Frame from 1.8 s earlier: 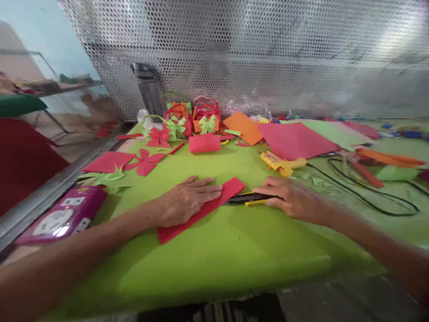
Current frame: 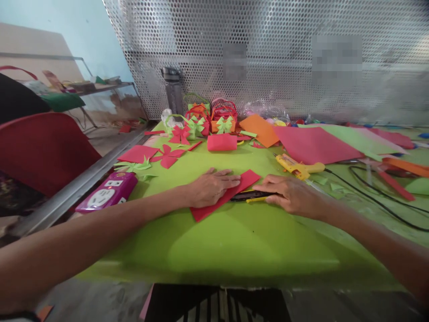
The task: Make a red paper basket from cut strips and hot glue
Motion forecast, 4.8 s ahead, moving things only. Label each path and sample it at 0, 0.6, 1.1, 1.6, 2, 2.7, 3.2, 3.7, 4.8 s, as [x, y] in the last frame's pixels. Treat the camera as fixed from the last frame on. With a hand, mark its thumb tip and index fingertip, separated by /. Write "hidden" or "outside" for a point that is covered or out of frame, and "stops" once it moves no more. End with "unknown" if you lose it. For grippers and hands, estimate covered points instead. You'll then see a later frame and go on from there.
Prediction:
yellow and black utility knife: [253, 196] [252, 196] [249, 198] [244, 201] [234, 207] [218, 223] [283, 163] [276, 162] [271, 154]
creased red paper strip: [227, 194] [226, 195] [227, 195] [228, 196] [228, 195] [227, 196] [231, 191] [239, 179] [231, 178]
flat red paper strip: hidden hidden hidden [228, 197] [228, 196] [228, 197] [231, 192] [238, 180] [231, 178]
left hand: [225, 190]/[243, 182] [206, 202]/[226, 192] [205, 202]/[227, 192] [206, 203]/[227, 192] [206, 204]/[228, 192] [207, 204]/[227, 194] [198, 194]/[231, 187] [228, 189]/[231, 182] [216, 179]/[215, 172]
right hand: [266, 197]/[250, 191] [267, 197]/[251, 190] [265, 200]/[251, 196] [261, 203]/[246, 197] [253, 207]/[238, 203] [242, 220]/[228, 216] [288, 172]/[282, 161] [277, 169]/[278, 170] [267, 190]/[255, 187]

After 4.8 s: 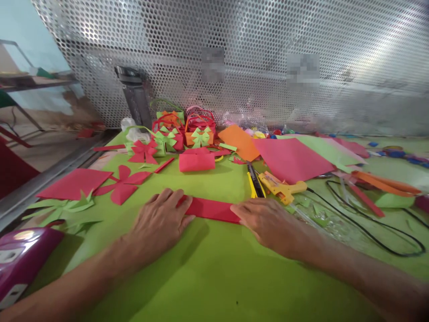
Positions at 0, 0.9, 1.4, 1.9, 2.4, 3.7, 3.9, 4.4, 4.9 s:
creased red paper strip: [209, 209] [210, 205] [208, 228] [202, 237] [197, 236] [196, 237] [195, 237] [195, 236] [199, 235]
flat red paper strip: [209, 208] [211, 197] [205, 203] stops
left hand: [191, 213]/[190, 202] [194, 212]/[193, 197] [190, 224]/[191, 229] [187, 247]/[188, 258] [185, 243]/[193, 250] [189, 234]/[184, 248] [189, 233]/[183, 247] [188, 231]/[183, 248] [187, 232]/[195, 235]
right hand: [252, 223]/[238, 220] [248, 204]/[237, 205] [228, 241]/[230, 234] [230, 242]/[234, 247] [234, 233]/[228, 242] [238, 229]/[245, 243] [242, 230]/[246, 242] [240, 230]/[243, 241] [239, 229]/[235, 231]

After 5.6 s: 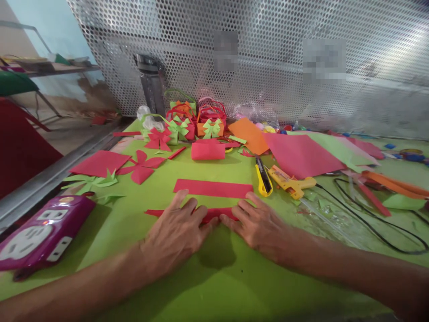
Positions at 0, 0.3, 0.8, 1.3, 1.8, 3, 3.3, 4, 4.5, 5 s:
creased red paper strip: [210, 215] [210, 215] [210, 214] [210, 215] [206, 212] [199, 214] [200, 214] [200, 214] [200, 213] [210, 213]
left hand: [204, 223]/[217, 218] [203, 222]/[212, 219] [202, 214]/[216, 211] [202, 214]/[211, 207] [188, 214]/[186, 224] [179, 211]/[168, 224] [176, 210]/[168, 222] [175, 210]/[167, 221] [174, 209]/[166, 220] [168, 218]/[212, 211]
right hand: [234, 225]/[225, 217] [261, 227]/[244, 220] [240, 212]/[233, 210] [222, 216]/[226, 218] [233, 212]/[239, 219] [226, 212]/[231, 221] [226, 212]/[230, 221] [228, 211]/[231, 221] [227, 211]/[232, 221] [231, 211]/[234, 208]

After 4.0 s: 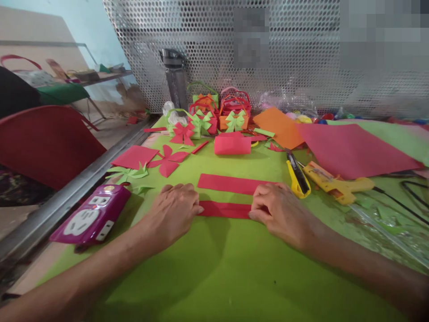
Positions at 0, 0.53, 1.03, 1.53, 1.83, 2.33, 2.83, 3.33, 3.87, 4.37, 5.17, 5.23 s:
creased red paper strip: [224, 210] [224, 209] [235, 210] [235, 210] [232, 210] [232, 209] [233, 208] [234, 207] [240, 197] [246, 194] [233, 175] [241, 182]
left hand: [199, 203]/[191, 214] [198, 202]/[191, 213] [192, 211]/[238, 208] [193, 208]/[230, 210] [164, 215]/[201, 211] [139, 225]/[163, 212] [223, 218]/[228, 216] [226, 215]/[227, 214] [218, 200]/[226, 202] [240, 194]/[240, 204] [219, 172]/[218, 183] [223, 177]/[221, 188]
right hand: [254, 210]/[257, 221] [253, 209]/[259, 221] [257, 209]/[261, 207] [256, 209]/[262, 208] [257, 209]/[263, 209] [258, 207]/[262, 209] [253, 205]/[256, 207] [270, 220]/[263, 221] [277, 204]/[266, 207] [267, 198]/[261, 206] [279, 171]/[275, 177] [273, 178]/[270, 174]

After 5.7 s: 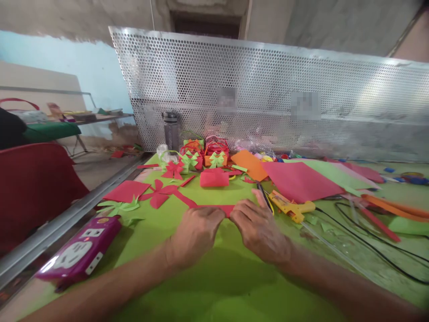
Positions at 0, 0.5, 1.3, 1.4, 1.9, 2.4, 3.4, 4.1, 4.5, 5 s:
creased red paper strip: [218, 212] [225, 202] [236, 189] [226, 197] [210, 217] [211, 236] [217, 256] [220, 211] [225, 216] [210, 239]
left hand: [219, 215]/[221, 226] [203, 196]/[207, 203] [205, 197]/[203, 210] [222, 208]/[218, 223] [217, 218]/[215, 221] [209, 237]/[205, 240] [217, 238]/[214, 249] [225, 218]/[224, 226] [221, 229]/[222, 229] [210, 240]/[207, 248]
right hand: [242, 214]/[235, 225] [254, 200]/[249, 211] [258, 197]/[255, 207] [252, 208]/[249, 217] [239, 217]/[237, 205] [238, 218]/[233, 208] [239, 211]/[236, 205] [231, 220]/[229, 206] [233, 225]/[229, 213] [231, 224]/[230, 216]

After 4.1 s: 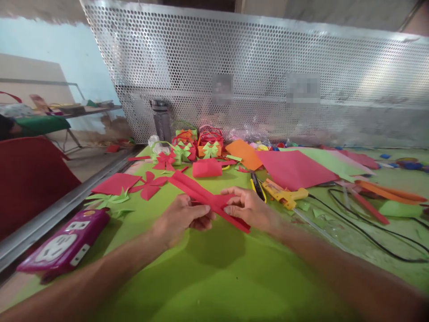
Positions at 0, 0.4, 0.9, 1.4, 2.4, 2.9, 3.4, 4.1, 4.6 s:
creased red paper strip: [209, 200] [214, 206] [199, 228] [205, 231] [203, 231] [202, 232] [202, 232] [206, 233] [207, 231]
left hand: [214, 207]/[214, 216] [209, 219]/[211, 218] [199, 229]/[197, 237] [197, 228]/[197, 243] [193, 227]/[190, 245] [194, 224]/[188, 241] [192, 226]/[187, 241] [195, 234]/[216, 236] [194, 232]/[218, 231]
right hand: [221, 209]/[220, 195] [222, 214]/[220, 202] [221, 213]/[220, 205] [239, 230]/[237, 237] [238, 224]/[239, 235] [237, 221]/[241, 233] [236, 222]/[243, 234] [239, 225]/[244, 231] [245, 219]/[243, 226]

